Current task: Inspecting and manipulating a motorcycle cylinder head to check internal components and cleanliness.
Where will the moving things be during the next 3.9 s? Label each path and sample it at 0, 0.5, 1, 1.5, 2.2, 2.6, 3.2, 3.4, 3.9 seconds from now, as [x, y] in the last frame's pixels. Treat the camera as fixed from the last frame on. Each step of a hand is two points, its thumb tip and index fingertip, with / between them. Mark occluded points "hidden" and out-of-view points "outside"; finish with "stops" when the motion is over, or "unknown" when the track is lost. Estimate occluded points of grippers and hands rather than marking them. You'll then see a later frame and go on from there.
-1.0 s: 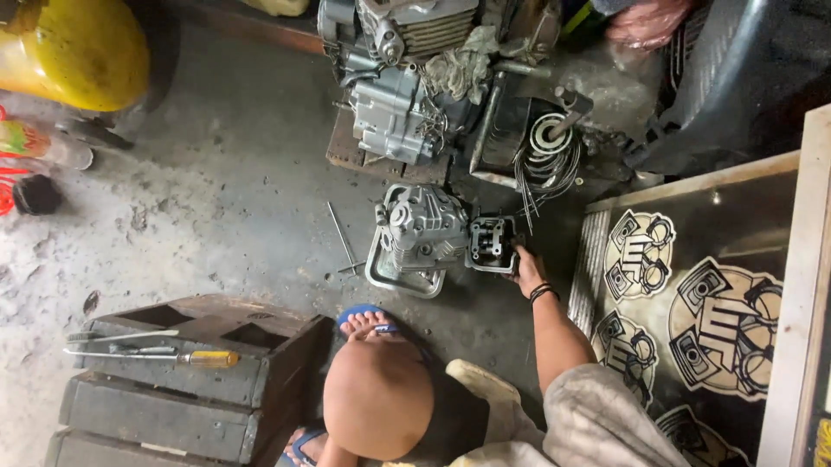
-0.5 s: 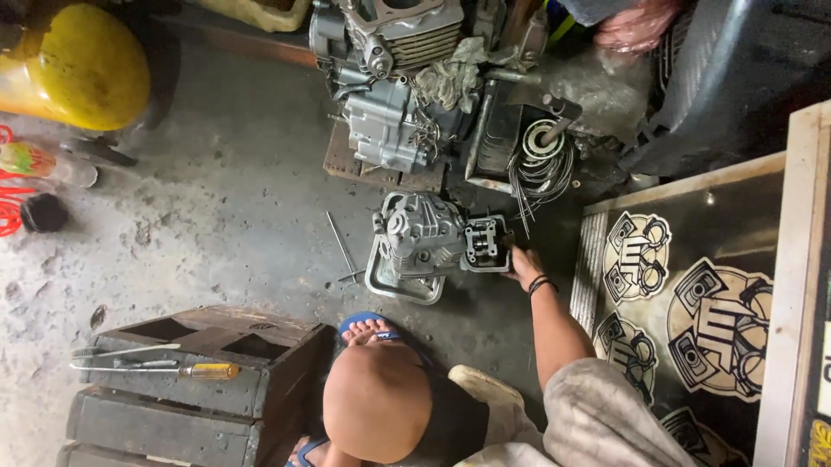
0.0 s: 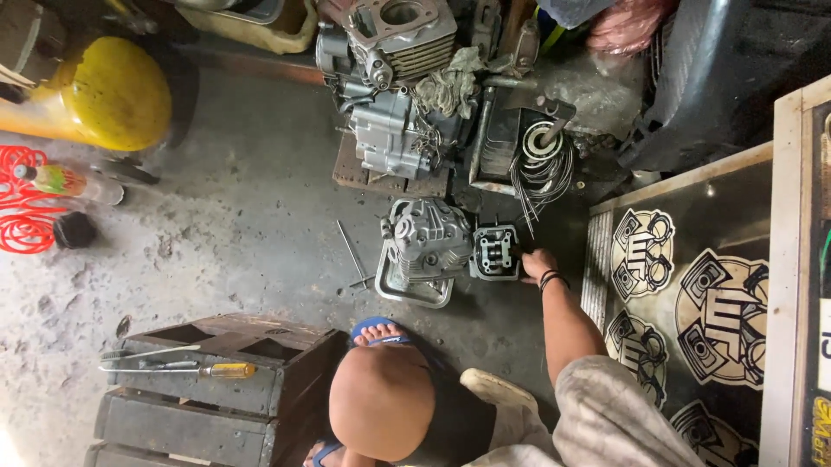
left hand: [377, 450]/[376, 450] [378, 406]/[379, 408] [338, 303]/[341, 305] [287, 336]/[262, 278] [321, 253]/[285, 203] [326, 259]/[304, 216] [303, 318]/[287, 261] [312, 351]/[279, 321] outside
right hand: [518, 252]/[523, 259] [529, 244]/[537, 243] [434, 203]/[432, 188] [257, 256]/[244, 226] [283, 218]/[239, 225] [287, 230]/[244, 246] [280, 279]/[263, 247] [267, 294]/[255, 256] [274, 420]/[245, 381]

